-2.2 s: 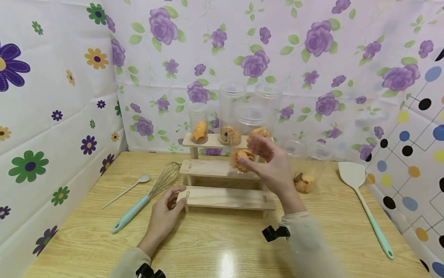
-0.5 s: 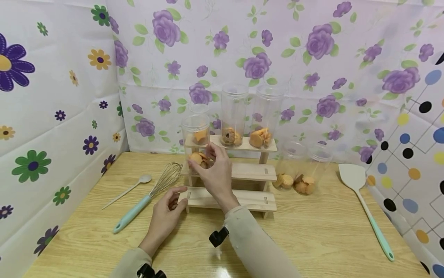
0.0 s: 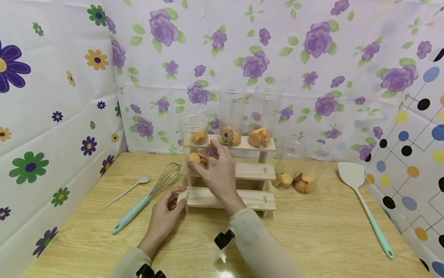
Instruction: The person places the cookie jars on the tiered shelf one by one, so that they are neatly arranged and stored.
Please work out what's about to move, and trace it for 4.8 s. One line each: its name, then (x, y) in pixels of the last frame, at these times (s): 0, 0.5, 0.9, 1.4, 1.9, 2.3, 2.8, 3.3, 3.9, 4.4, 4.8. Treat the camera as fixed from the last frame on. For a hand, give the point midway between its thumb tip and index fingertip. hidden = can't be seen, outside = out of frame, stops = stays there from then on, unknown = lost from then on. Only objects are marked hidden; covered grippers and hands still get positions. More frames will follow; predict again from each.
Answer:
clear plastic cookie jar: (312, 168) (312, 168) (312, 168) (312, 168) (312, 168) (312, 168) (312, 168) (312, 168) (312, 168) (315, 161) (324, 154)
right hand: (199, 151) (228, 143) (259, 135) (309, 135) (326, 146) (322, 154) (311, 165) (305, 171) (304, 172) (308, 166) (316, 159)

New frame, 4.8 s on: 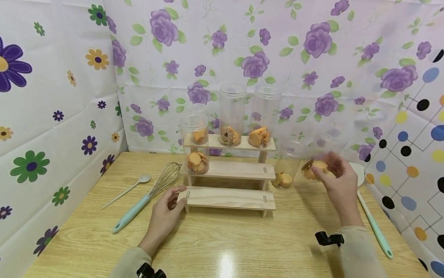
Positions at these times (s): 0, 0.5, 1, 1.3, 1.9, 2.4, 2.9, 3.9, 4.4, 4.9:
clear plastic cookie jar: (323, 154) (334, 144) (322, 142) (308, 143) (269, 139) (241, 141) (231, 145) stops
right hand: (315, 159) (321, 152) (311, 150) (300, 152) (263, 146) (237, 147) (229, 150) (227, 154) (227, 155) (249, 153)

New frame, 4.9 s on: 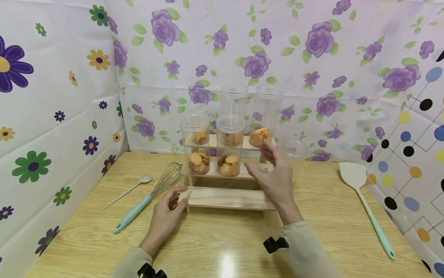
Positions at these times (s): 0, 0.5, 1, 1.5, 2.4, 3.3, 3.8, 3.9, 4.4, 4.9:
clear plastic cookie jar: (293, 158) (293, 158) (293, 158) (293, 158) (290, 164) (290, 162) (297, 153) (299, 149) (297, 143) (280, 146)
right hand: (250, 153) (290, 142) (299, 146) (293, 155) (284, 164) (286, 162) (294, 154) (295, 152) (292, 146) (277, 148)

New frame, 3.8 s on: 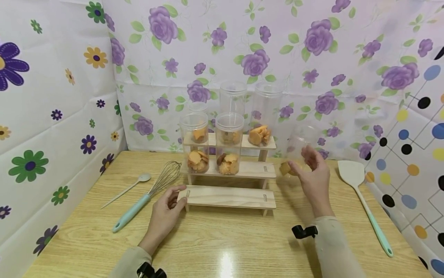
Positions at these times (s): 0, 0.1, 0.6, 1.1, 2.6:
clear plastic cookie jar: (297, 151) (299, 148) (297, 142) (280, 144) (263, 147)
right hand: (293, 153) (294, 151) (291, 145) (276, 147) (261, 149)

